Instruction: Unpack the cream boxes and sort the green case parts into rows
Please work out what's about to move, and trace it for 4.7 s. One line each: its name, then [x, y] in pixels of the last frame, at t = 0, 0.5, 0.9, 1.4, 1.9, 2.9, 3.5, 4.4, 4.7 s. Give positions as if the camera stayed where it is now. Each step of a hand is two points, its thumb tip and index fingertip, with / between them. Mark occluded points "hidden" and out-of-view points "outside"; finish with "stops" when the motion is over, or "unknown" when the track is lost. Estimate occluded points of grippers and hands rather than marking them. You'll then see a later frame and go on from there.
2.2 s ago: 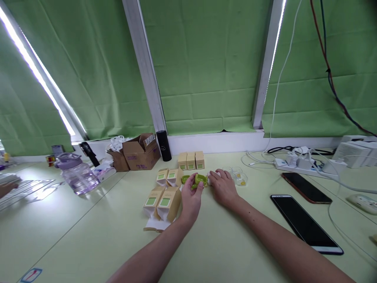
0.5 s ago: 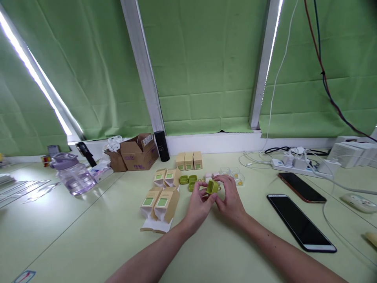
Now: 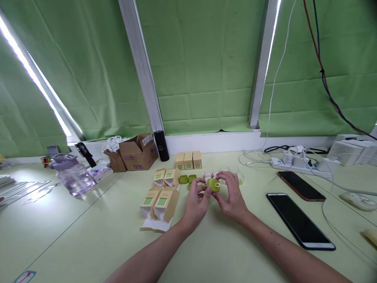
small yellow ring strap: [217, 185] [210, 186] [207, 189] [208, 189] [209, 190] hidden hidden hidden hidden
left hand: [212, 187]/[206, 184] [211, 188]/[208, 184] [211, 190]/[210, 186] [210, 190]/[210, 187] [209, 191]/[209, 190] [209, 190]/[207, 181] [210, 192]/[209, 178] [211, 195]/[214, 184] [211, 195]/[215, 184]
right hand: [215, 192]/[216, 180] [216, 195]/[216, 182] [216, 195]/[214, 182] [216, 195]/[213, 182] [215, 197]/[211, 183] [215, 188]/[210, 177] [217, 193]/[212, 179] [219, 190]/[212, 190] [219, 189]/[213, 191]

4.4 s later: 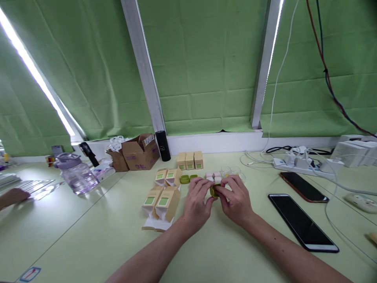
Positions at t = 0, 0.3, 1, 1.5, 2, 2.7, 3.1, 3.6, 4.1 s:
green case lid: [214, 191] [214, 191] [214, 190] [213, 189] [213, 188] [205, 181] [196, 174] [192, 173] [192, 173]
small yellow ring strap: hidden hidden hidden hidden [213, 189] [211, 186] [207, 185] [200, 183] [200, 183]
left hand: [213, 195]/[216, 184] [213, 195]/[216, 184] [211, 193]/[216, 183] [210, 192]/[213, 182] [209, 191]/[212, 181] [202, 187]/[203, 176] [197, 180]/[192, 169] [194, 177]/[188, 169] [196, 177]/[189, 170]
right hand: [221, 190]/[213, 191] [221, 189]/[214, 191] [220, 189]/[215, 193] [220, 189]/[215, 193] [219, 189]/[215, 193] [216, 192]/[212, 196] [217, 187]/[213, 191] [204, 184]/[202, 186] [203, 183]/[202, 185]

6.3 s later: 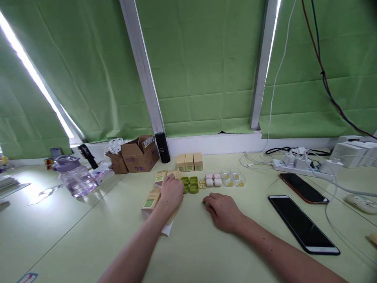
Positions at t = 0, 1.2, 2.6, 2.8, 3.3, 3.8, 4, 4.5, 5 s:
cream box with green label: [199, 164] [199, 164] [199, 164] [199, 164] [201, 163] [207, 169] [212, 194] [212, 198] [213, 198]
left hand: [178, 189]/[180, 193] [174, 196]/[176, 188] [195, 168]/[197, 160] [196, 168]/[197, 160] [198, 166]/[199, 160] [203, 169]/[203, 162] [206, 193]/[209, 186] [203, 205]/[206, 184] [202, 202]/[206, 186]
right hand: [210, 208]/[205, 205] [205, 205]/[201, 201] [213, 209]/[208, 206] [214, 208]/[208, 205] [214, 208]/[207, 205] [222, 192]/[218, 192] [225, 189]/[222, 188] [225, 199]/[219, 188] [224, 200]/[218, 185]

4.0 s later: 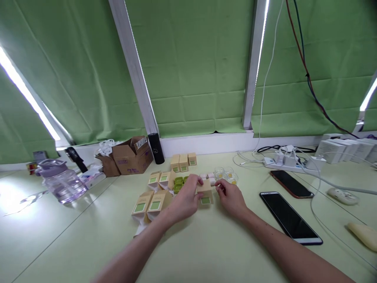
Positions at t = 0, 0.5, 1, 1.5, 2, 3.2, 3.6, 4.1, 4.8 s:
left hand: [199, 194]/[202, 187] [196, 205]/[199, 185] [196, 203]/[199, 186] [199, 203]/[198, 188] [206, 208]/[200, 189] [195, 199]/[202, 196] [200, 200]/[201, 193] [202, 204]/[203, 191] [201, 204]/[202, 194]
right hand: [218, 188]/[215, 188] [218, 198]/[212, 188] [217, 199]/[211, 185] [216, 191]/[212, 181] [218, 194]/[212, 190] [215, 195]/[214, 184] [208, 200]/[208, 187] [209, 196]/[209, 185] [220, 183]/[217, 176]

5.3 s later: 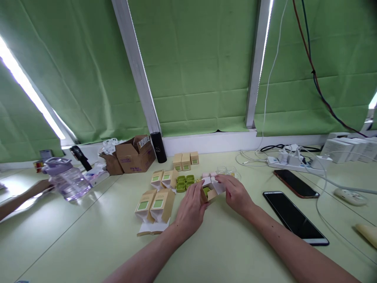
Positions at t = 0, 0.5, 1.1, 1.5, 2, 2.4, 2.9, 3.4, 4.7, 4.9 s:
cream box with green label: [209, 192] [207, 192] [205, 192] [204, 192] [204, 192] [202, 190] [196, 180] [196, 182] [204, 191] [207, 187]
green case with clear base: [206, 191] [207, 193] [206, 193] [207, 192] [210, 191] [212, 188] [223, 184] [219, 191] [221, 195] [221, 195]
left hand: [205, 202]/[205, 182] [204, 202]/[204, 181] [202, 202]/[203, 181] [202, 201]/[204, 182] [202, 200]/[207, 182] [199, 197]/[203, 179] [195, 189]/[189, 172] [193, 182]/[190, 178] [198, 185]/[197, 178] [199, 186]/[199, 178]
right hand: [228, 186]/[214, 179] [220, 193]/[211, 187] [215, 199]/[206, 190] [216, 193]/[210, 191] [213, 191]/[215, 195] [216, 184]/[217, 188] [226, 176]/[227, 180] [220, 184]/[219, 186] [212, 188]/[216, 179] [215, 184]/[219, 176]

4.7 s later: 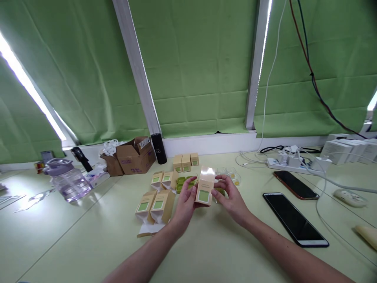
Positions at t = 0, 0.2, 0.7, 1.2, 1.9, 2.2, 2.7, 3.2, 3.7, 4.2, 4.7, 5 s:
cream box with green label: [204, 192] [207, 188] [212, 180] [211, 181] [210, 186] [209, 186] [211, 185] [213, 183] [211, 186] stops
left hand: [198, 186]/[197, 179] [199, 188]/[199, 179] [214, 191]/[208, 174] [212, 190]/[206, 176] [211, 195]/[205, 179] [210, 198]/[206, 180] [212, 196]/[204, 180] [205, 192]/[207, 182] [213, 196]/[204, 182] [206, 188]/[202, 181] [208, 189]/[205, 183] [209, 188]/[206, 188]
right hand: [212, 189]/[215, 180] [215, 185]/[219, 178] [221, 179]/[223, 173] [218, 180]/[222, 173] [214, 187]/[213, 180] [214, 187]/[213, 181] [217, 182]/[215, 180] [219, 180]/[217, 181] [217, 183]/[218, 179] [216, 183]/[214, 178] stops

